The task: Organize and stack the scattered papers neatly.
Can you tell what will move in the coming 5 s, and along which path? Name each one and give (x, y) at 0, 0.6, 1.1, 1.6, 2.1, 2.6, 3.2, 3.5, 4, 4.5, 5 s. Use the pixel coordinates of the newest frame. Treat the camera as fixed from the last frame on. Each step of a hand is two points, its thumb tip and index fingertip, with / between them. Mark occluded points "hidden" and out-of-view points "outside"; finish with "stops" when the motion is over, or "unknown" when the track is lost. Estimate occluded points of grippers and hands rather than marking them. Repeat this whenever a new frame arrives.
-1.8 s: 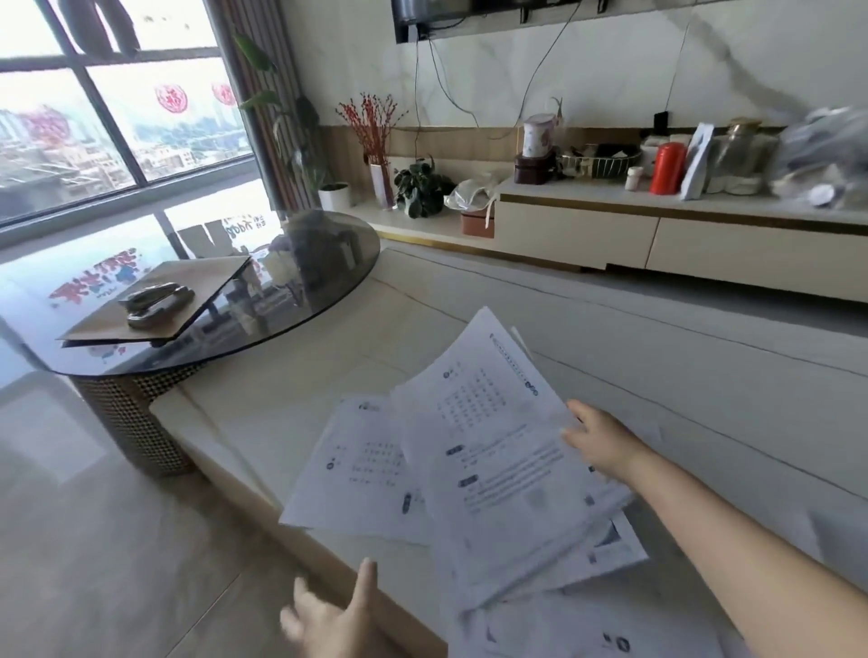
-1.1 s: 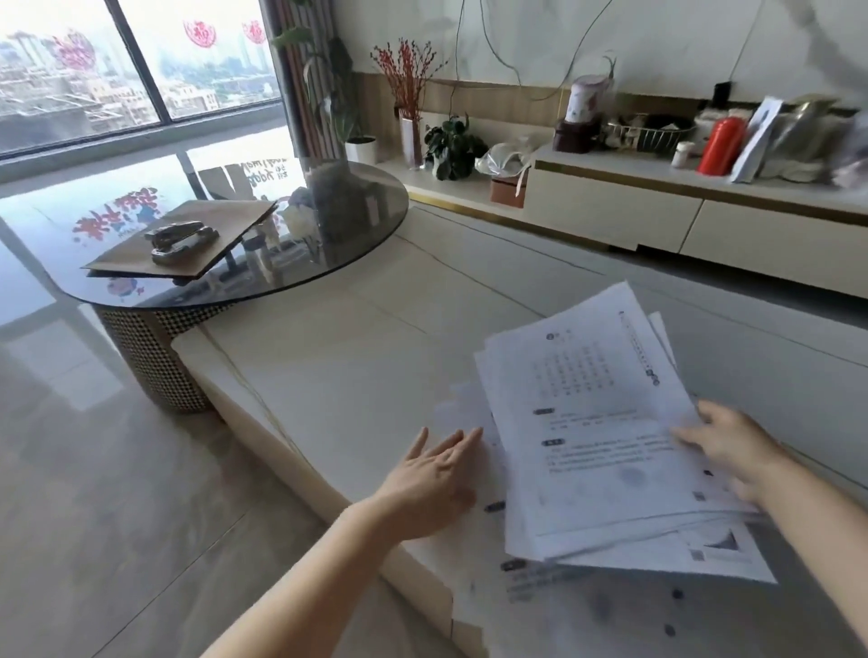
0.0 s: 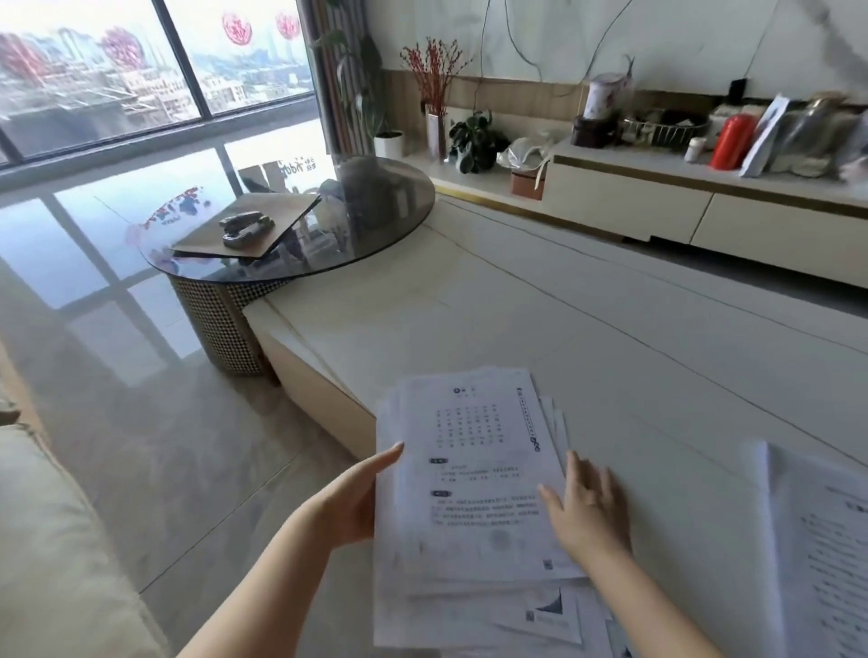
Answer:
stack of printed worksheets: (475, 488) (515, 404) (628, 369) (676, 305) (661, 349) (659, 350) (651, 325) (667, 352) (661, 346) (651, 341) (646, 372)
left hand: (405, 449)/(433, 468) (460, 405)/(459, 386) (584, 350)/(554, 310) (603, 278)/(609, 278) (610, 354)/(585, 324) (601, 352)/(580, 328) (579, 319)/(591, 310) (606, 343)/(591, 311) (609, 327)/(588, 297) (590, 347)/(589, 325) (580, 403)/(579, 387)
right hand: (544, 477)/(578, 442) (580, 422)/(602, 405) (726, 354)/(728, 328) (753, 293)/(746, 298) (721, 361)/(742, 333) (739, 360)/(776, 336) (718, 367)/(712, 361) (786, 310)/outside (775, 325)/(799, 281) (716, 372)/(719, 358) (702, 444)/(708, 435)

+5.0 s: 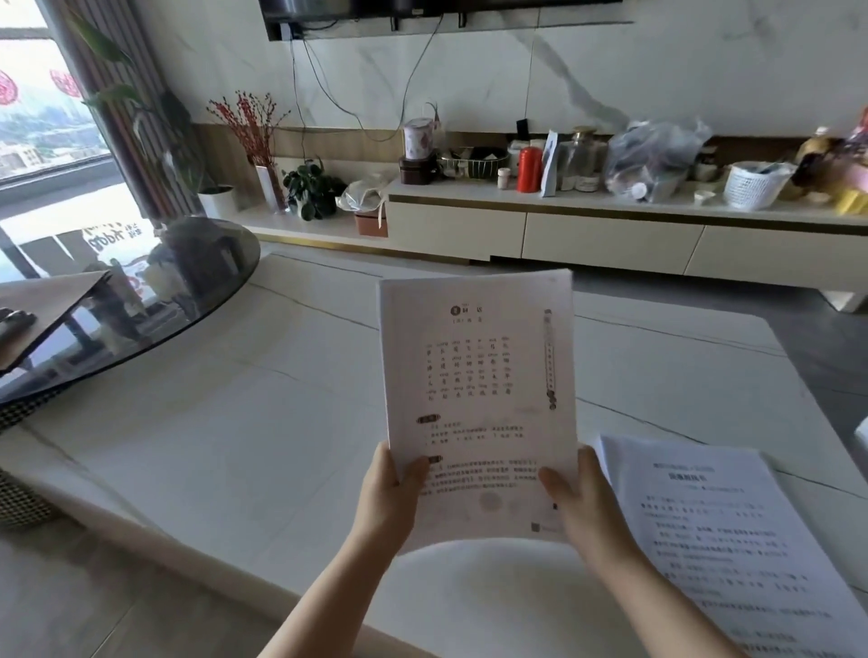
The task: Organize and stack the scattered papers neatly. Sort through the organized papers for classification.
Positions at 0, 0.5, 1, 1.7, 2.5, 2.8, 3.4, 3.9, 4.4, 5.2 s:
stack of printed worksheets: (479, 407) (732, 571) (734, 611) (663, 443) (562, 461) (598, 525) (609, 540) (612, 550) (543, 514) (591, 565)
left hand: (423, 460)/(419, 442) (661, 589)/(639, 556) (655, 545)/(642, 556) (593, 451)/(573, 409) (484, 498)/(486, 497) (512, 556)/(516, 550) (548, 562)/(528, 512) (602, 580)/(571, 525) (598, 534)/(600, 540) (590, 583)/(600, 582)
right hand: (544, 467)/(547, 456) (864, 612)/(824, 561) (813, 633)/(859, 576) (727, 476)/(721, 428) (637, 531)/(629, 503) (728, 571)/(723, 554) (700, 609)/(684, 573) (711, 619)/(684, 581) (602, 617)/(596, 541) (748, 565)/(748, 541)

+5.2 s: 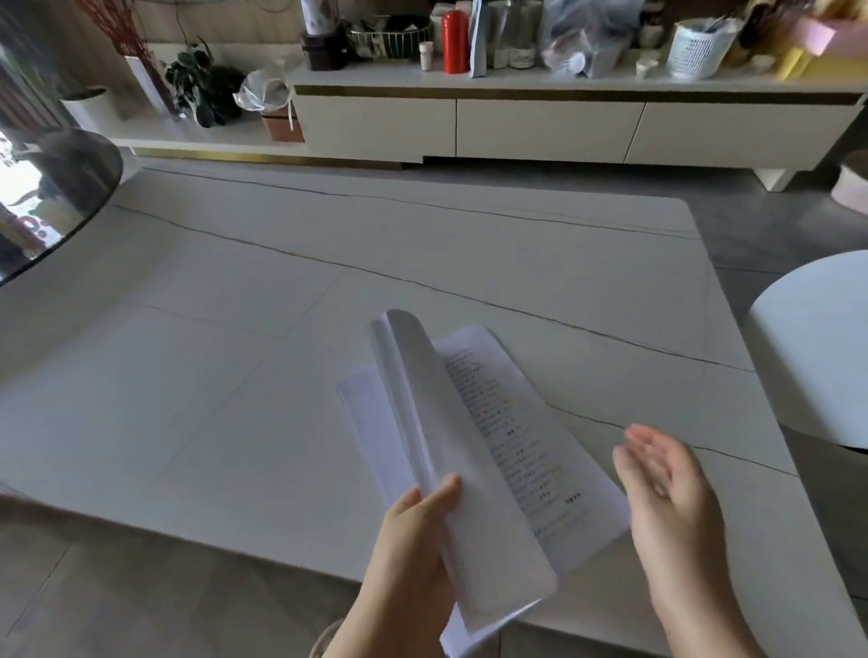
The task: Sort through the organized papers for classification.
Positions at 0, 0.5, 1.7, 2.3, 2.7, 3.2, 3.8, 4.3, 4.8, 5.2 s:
stack of printed worksheets: (468, 468) (434, 463) (410, 454) (397, 442) (395, 450) (440, 466) (461, 458) (474, 462) (458, 463) (445, 473)
text sheet with QR code: (522, 441) (494, 436) (589, 390) (532, 355) (610, 429) (565, 423) (575, 427) stops
left hand: (464, 486)/(476, 483) (437, 483)/(455, 480) (390, 434)/(398, 434) (379, 428)/(390, 424) (379, 430)/(387, 425) (441, 468)/(451, 460) (458, 454)/(474, 461) (430, 460)/(435, 440) (445, 452)/(469, 444) (395, 463)/(401, 449)
right hand: (615, 449)/(618, 426) (430, 541)/(450, 452) (610, 464)/(608, 456) (567, 389)/(555, 363) (568, 439)/(582, 404) (531, 430)/(522, 401) (506, 465)/(508, 483) (615, 475)/(607, 489) (466, 500)/(477, 430) (568, 426)/(545, 435)

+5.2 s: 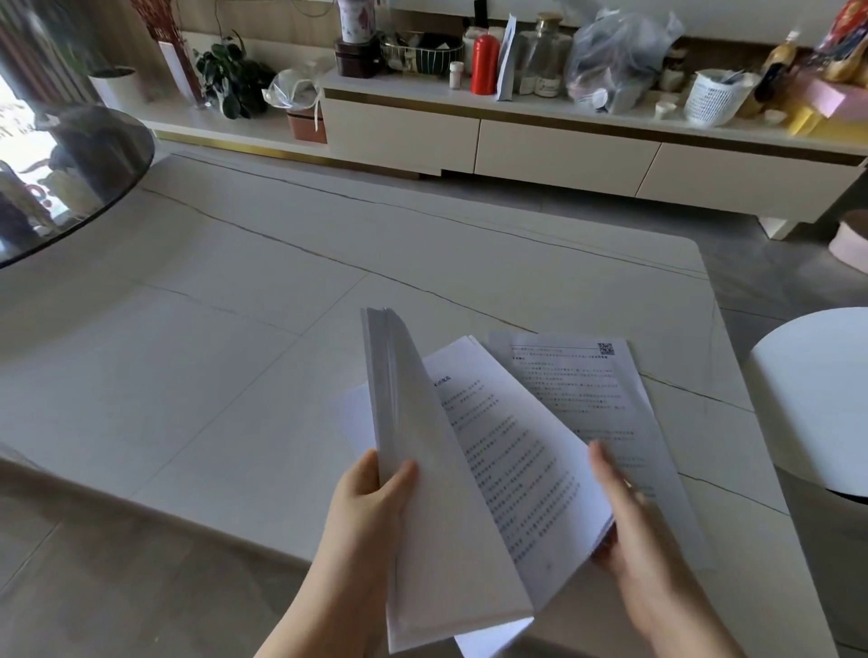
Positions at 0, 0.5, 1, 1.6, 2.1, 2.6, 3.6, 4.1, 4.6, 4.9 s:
stack of printed worksheets: (461, 482) (458, 505) (453, 502) (446, 507) (437, 493) (457, 500) (447, 512) (447, 514) (450, 514) (442, 513)
left hand: (415, 467)/(421, 455) (465, 450)/(427, 507) (416, 465)/(404, 501) (407, 478)/(376, 512) (450, 470)/(431, 501) (438, 460)/(412, 512) (457, 479)/(418, 523) (436, 456)/(402, 514) (413, 439)/(450, 491) (405, 496)/(350, 430)
right hand: (583, 447)/(557, 454) (512, 558)/(533, 541) (549, 492)/(567, 511) (507, 499)/(538, 529) (425, 551)/(442, 499) (539, 496)/(566, 537) (497, 509)/(481, 510) (509, 480)/(498, 479) (508, 488)/(514, 453) (509, 500)/(521, 443)

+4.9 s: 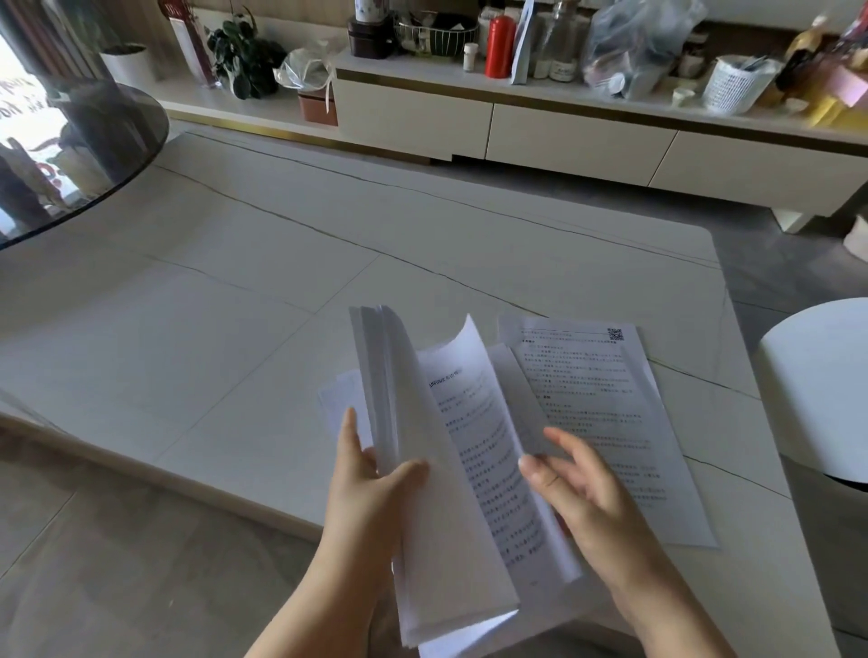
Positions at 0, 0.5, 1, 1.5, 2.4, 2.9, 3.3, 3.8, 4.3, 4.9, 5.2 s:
stack of printed worksheets: (454, 482) (451, 484) (453, 473) (447, 478) (437, 481) (432, 483) (421, 489) (417, 484) (439, 475) (471, 494) (465, 485)
left hand: (418, 465)/(366, 402) (425, 445)/(447, 452) (438, 435)/(468, 441) (426, 433)/(458, 452) (413, 464)/(410, 446) (442, 438)/(434, 463) (374, 446)/(383, 458) (362, 431)/(356, 443) (419, 431)/(409, 450) (443, 438)/(432, 481) (427, 428)/(423, 462)
right hand: (522, 469)/(533, 418) (506, 477)/(515, 426) (459, 489)/(473, 422) (462, 480)/(447, 446) (447, 484)/(460, 490) (442, 514)/(471, 514) (490, 466)/(507, 486) (571, 483)/(588, 455) (519, 495)/(534, 442) (517, 482)/(546, 510) (553, 466)/(588, 492)

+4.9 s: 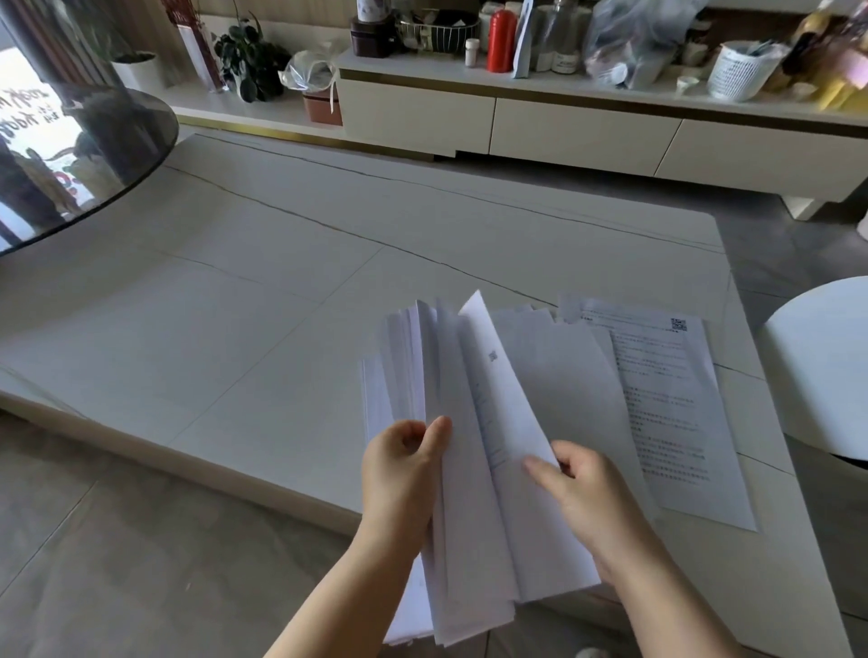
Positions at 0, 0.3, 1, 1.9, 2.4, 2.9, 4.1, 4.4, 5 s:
left hand: (444, 415)/(435, 456) (428, 405)/(426, 438) (438, 422)/(447, 438) (441, 421)/(445, 446) (431, 421)/(436, 441) (420, 408)/(445, 437) (448, 419)/(468, 424) (447, 412)/(474, 418) (444, 412)/(467, 418)
right hand: (518, 456)/(545, 482) (553, 442)/(587, 465) (552, 458)/(550, 433) (535, 450)/(539, 463) (529, 447)/(565, 467) (543, 441)/(571, 415) (466, 461)/(468, 413) (475, 452)/(456, 423) (447, 468)/(441, 439)

